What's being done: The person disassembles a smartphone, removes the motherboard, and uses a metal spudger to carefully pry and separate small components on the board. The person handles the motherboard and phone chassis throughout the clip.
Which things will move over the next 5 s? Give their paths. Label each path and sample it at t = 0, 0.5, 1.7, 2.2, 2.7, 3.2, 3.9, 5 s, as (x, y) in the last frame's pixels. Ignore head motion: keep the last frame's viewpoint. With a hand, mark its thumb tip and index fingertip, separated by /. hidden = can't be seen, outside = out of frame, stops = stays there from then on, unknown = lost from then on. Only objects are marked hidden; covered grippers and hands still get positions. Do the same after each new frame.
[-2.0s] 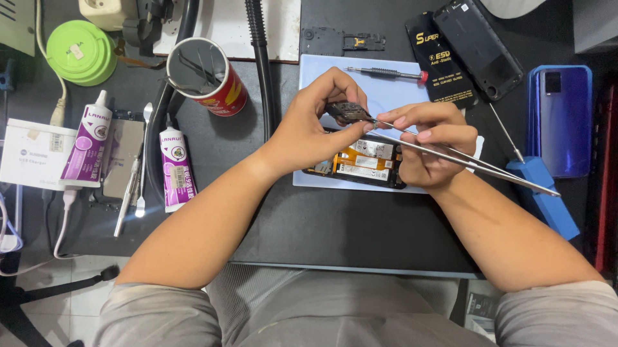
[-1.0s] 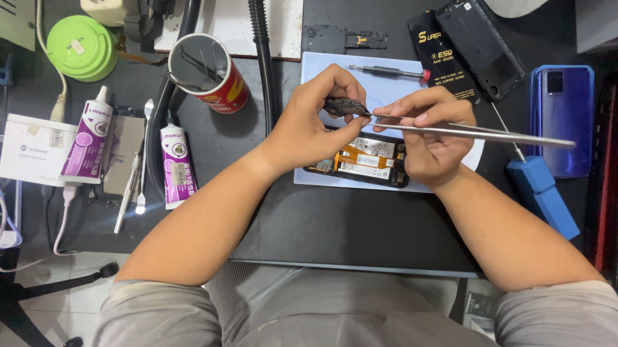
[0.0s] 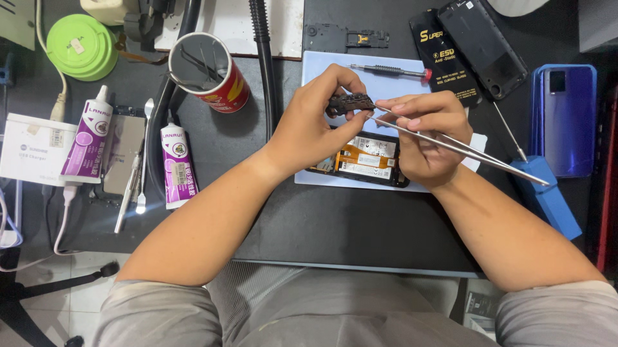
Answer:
long metal tweezers: (460, 148) (471, 126) (455, 112) (454, 107) (457, 94) (459, 110) (466, 109) (451, 102)
left hand: (366, 116)/(356, 95) (365, 118)/(357, 100) (361, 113)/(350, 89) (360, 116)/(354, 84) (363, 124)/(362, 93) (352, 121)/(356, 91) (359, 126)/(360, 92) (357, 125)/(360, 94)
right hand: (398, 121)/(410, 118) (404, 120)/(420, 107) (398, 108)/(410, 95) (395, 106)/(406, 95) (406, 104)/(413, 94) (401, 113)/(409, 103) (407, 108)/(420, 97) (399, 113)/(408, 102)

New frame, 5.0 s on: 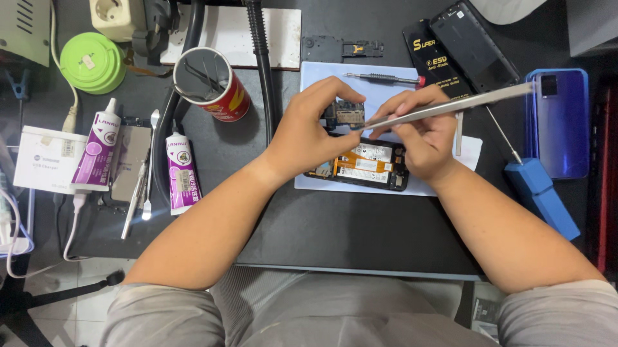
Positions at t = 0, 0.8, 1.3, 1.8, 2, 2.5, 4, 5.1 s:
long metal tweezers: (446, 108) (457, 122) (457, 131) (446, 155) (446, 156) (448, 153) (458, 145) (450, 146)
left hand: (355, 131)/(356, 101) (355, 127)/(350, 98) (354, 124)/(349, 101) (353, 124)/(345, 97) (349, 128)/(346, 97) (349, 132)/(347, 99) (350, 124)/(346, 89) (356, 121)/(348, 99)
right hand: (395, 119)/(404, 108) (401, 119)/(410, 111) (399, 125)/(411, 115) (386, 135)/(396, 128) (387, 136)/(397, 128) (388, 136)/(399, 127) (394, 134)/(408, 125) (390, 128)/(402, 119)

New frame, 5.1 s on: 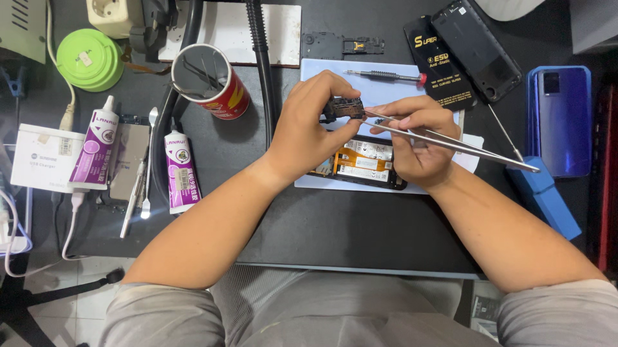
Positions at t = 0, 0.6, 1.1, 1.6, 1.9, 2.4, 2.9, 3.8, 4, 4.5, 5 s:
long metal tweezers: (452, 144) (459, 125) (459, 121) (451, 135) (460, 133) (454, 131) (457, 117) (459, 141) (456, 147) (450, 142) (459, 125)
right hand: (391, 126)/(403, 117) (400, 120)/(414, 111) (402, 119)/(414, 109) (394, 124)/(404, 114) (403, 120)/(415, 110) (397, 121)/(408, 110) (400, 115)/(412, 107) (396, 127)/(412, 119) (399, 127)/(415, 119) (390, 133)/(401, 119) (401, 122)/(414, 111)

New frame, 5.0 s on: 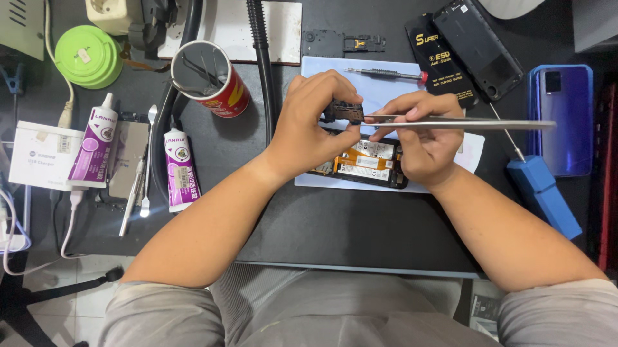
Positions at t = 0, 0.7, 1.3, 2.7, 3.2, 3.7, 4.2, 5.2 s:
blue phone motherboard: (343, 113) (341, 113) (342, 114) (345, 138) (345, 142) (344, 144) (344, 132) (339, 98)
long metal tweezers: (460, 123) (492, 83) (463, 137) (453, 105) (444, 102) (442, 105) (458, 96) (455, 84)
left hand: (353, 126)/(352, 104) (351, 130)/(351, 101) (352, 130)/(352, 102) (368, 155)/(366, 143) (367, 161)/(363, 151) (365, 163)/(361, 154) (368, 150)/(364, 136) (357, 114)/(344, 79)
right hand: (401, 120)/(415, 109) (437, 85)/(449, 77) (400, 128)/(415, 118) (409, 124)/(408, 114) (404, 126)/(398, 118) (410, 127)/(405, 129) (422, 112)/(416, 114) (399, 87)/(418, 74)

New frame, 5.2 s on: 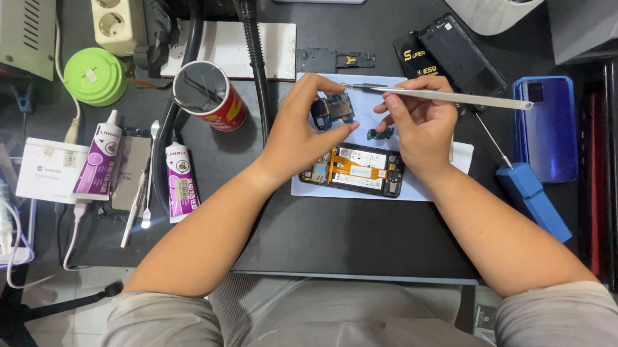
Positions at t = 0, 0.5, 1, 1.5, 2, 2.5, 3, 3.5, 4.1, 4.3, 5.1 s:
blue phone motherboard: (333, 111) (335, 117) (338, 120) (339, 122) (338, 120) (339, 116) (337, 123) (333, 117) (321, 97) (320, 95) (336, 104)
long metal tweezers: (444, 96) (449, 98) (443, 104) (441, 104) (438, 103) (440, 105) (437, 102) (453, 98) (412, 86) (403, 111) (399, 113)
left hand: (351, 126)/(338, 93) (356, 132)/(340, 98) (355, 133)/(345, 100) (353, 136)/(349, 104) (354, 133)/(349, 105) (356, 131)/(346, 98) (351, 134)/(343, 109) (351, 131)/(340, 98) (346, 105)/(320, 75) (346, 100)/(319, 70) (349, 120)/(347, 87)
right hand: (391, 100)/(408, 88) (387, 107)/(406, 91) (376, 118)/(397, 104) (378, 117)/(398, 103) (379, 115)/(397, 103) (379, 111)/(395, 102) (374, 117)/(387, 109) (392, 110)/(397, 101) (436, 97)/(429, 79) (390, 112)/(390, 99) (380, 138)/(382, 123)

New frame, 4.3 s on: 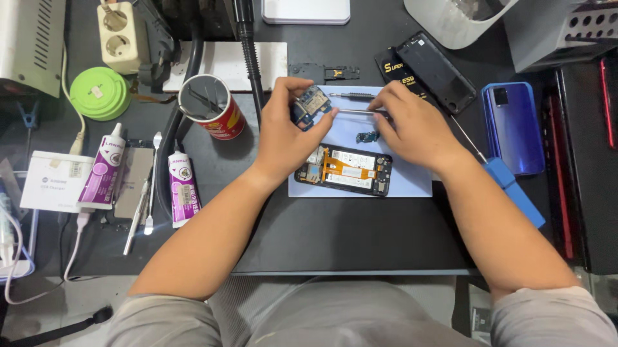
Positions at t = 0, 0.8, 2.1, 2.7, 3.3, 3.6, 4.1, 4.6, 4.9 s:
blue phone motherboard: (310, 106) (326, 114) (336, 132) (345, 117) (356, 111) (357, 108) (355, 111) (347, 119) (343, 124)
small dark blue sub-board: (367, 137) (368, 137) (383, 137) (383, 137) hidden hidden hidden hidden hidden
left hand: (335, 110)/(309, 83) (338, 128)/(335, 98) (332, 146)/(340, 107) (343, 136)/(332, 90) (337, 125)/(330, 98) (335, 118)/(335, 99) (331, 119)/(328, 92) (347, 136)/(343, 97) (343, 138)/(331, 114)
right hand: (375, 120)/(374, 109) (367, 145)/(369, 131) (347, 156)/(350, 117) (352, 140)/(360, 105) (363, 120)/(376, 99) (361, 123)/(378, 98) (356, 132)/(374, 103) (352, 140)/(365, 108) (364, 136)/(364, 124)

